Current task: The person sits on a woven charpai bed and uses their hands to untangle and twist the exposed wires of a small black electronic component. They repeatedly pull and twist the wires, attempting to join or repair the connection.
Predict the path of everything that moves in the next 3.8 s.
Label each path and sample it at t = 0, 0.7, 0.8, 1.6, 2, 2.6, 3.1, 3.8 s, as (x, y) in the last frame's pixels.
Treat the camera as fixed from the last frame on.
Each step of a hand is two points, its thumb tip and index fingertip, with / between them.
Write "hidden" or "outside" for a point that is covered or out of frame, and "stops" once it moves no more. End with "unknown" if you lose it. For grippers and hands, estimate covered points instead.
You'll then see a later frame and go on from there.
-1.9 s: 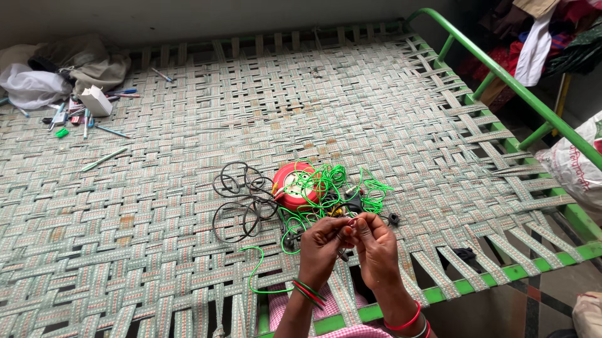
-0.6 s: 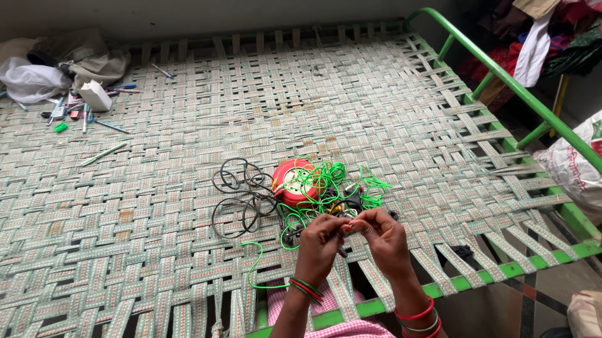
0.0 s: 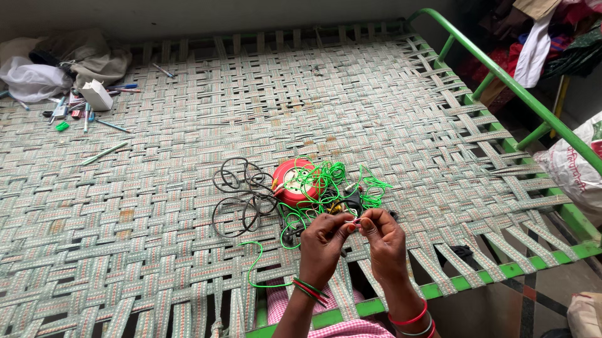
left hand: (351, 225)/(350, 216) (354, 228)/(354, 219) (358, 227)/(358, 221) (347, 227)/(348, 221) (347, 226)/(349, 221) (353, 231)/(354, 221) (348, 231)/(349, 221) (340, 230)/(345, 217)
right hand: (363, 220)/(362, 219) (364, 220)/(362, 218) (367, 219)/(364, 217) (362, 226)/(359, 220) (359, 232)/(354, 225) (365, 221)/(363, 219) (356, 233)/(355, 227) (356, 231)/(351, 224)

